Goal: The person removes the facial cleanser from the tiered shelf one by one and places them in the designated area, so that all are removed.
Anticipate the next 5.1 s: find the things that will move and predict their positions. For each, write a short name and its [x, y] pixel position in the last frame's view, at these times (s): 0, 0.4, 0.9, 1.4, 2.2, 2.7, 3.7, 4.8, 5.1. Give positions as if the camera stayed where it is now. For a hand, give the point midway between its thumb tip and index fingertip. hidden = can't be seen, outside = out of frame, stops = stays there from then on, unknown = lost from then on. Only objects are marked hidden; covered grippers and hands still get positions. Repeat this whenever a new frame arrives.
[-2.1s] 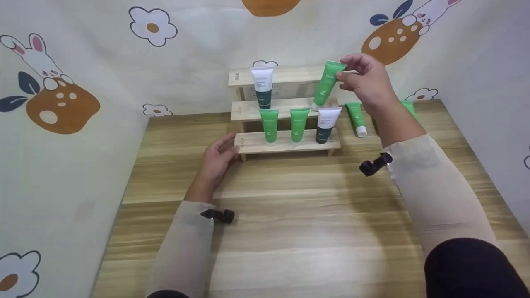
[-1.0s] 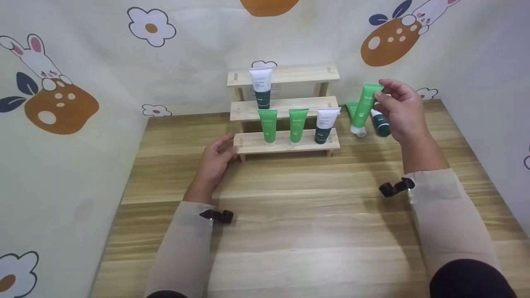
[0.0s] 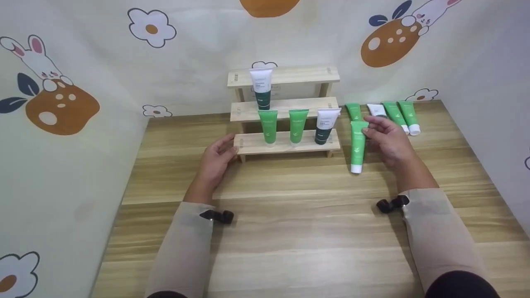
green cleanser tube: [358, 147] [355, 154] [351, 159] [351, 160] stops
right hand: [359, 126] [354, 133] [351, 139] [354, 138] [354, 130] [350, 106] [279, 74] [264, 77] [275, 77]

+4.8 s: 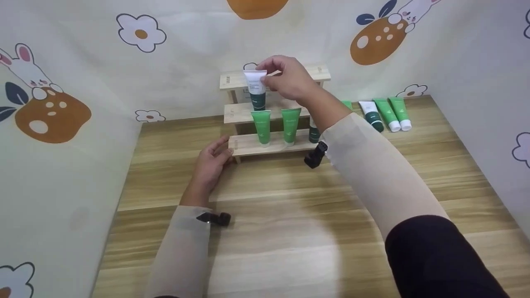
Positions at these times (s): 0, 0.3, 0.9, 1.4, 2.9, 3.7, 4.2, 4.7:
white and dark green tube: [257, 89] [264, 89] [306, 86] [336, 85] [373, 146] [368, 154] stops
right hand: [256, 78] [267, 77] [311, 74] [342, 71] [375, 125] [369, 135] [372, 134] [374, 123]

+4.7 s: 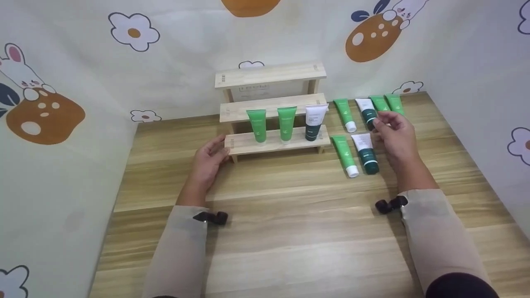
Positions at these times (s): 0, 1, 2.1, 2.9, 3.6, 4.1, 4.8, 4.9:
white and dark green tube: [314, 123] [314, 123] [318, 124] [356, 123] [388, 128] [393, 138] [387, 148] [386, 148]
right hand: [370, 120] [327, 110] [323, 113] [365, 106] [398, 109] [401, 117] [390, 127] [389, 127]

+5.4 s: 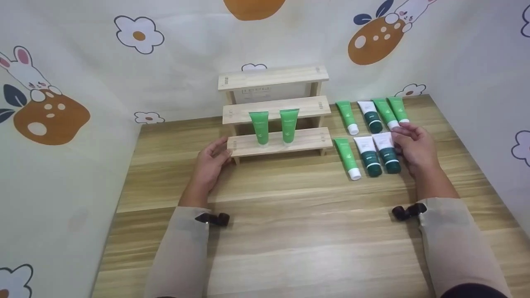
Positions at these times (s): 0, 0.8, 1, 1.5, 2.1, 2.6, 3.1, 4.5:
green cleanser tube: [289, 126] [289, 126] [289, 126] [289, 126] [289, 126] [289, 125] [303, 125] [400, 121]
right hand: [392, 131] [383, 123] [366, 123] [328, 126] [304, 115] [292, 116] [308, 115] [410, 108]

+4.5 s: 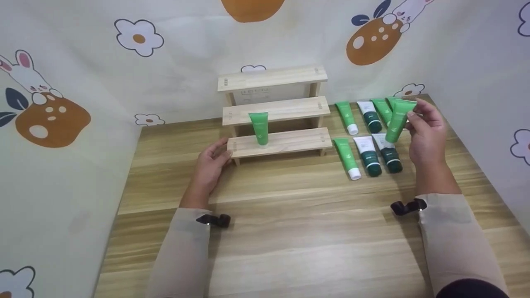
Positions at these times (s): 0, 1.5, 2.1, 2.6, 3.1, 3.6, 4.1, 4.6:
green cleanser tube: [398, 121] [409, 147] [406, 151] stops
right hand: [409, 107] [410, 126] [408, 127] [397, 118] [340, 124] [299, 126] [268, 119] [265, 119]

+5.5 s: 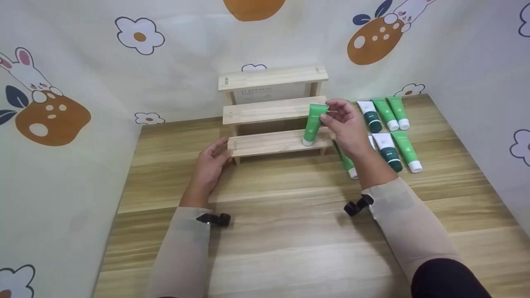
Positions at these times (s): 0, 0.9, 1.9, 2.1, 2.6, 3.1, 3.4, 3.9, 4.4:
green cleanser tube: [313, 124] [394, 119] [430, 140] [430, 143] [426, 147] stops
right hand: [319, 112] [404, 103] [437, 119] [434, 122] [429, 125] [427, 128] [433, 122] [415, 114] [379, 108]

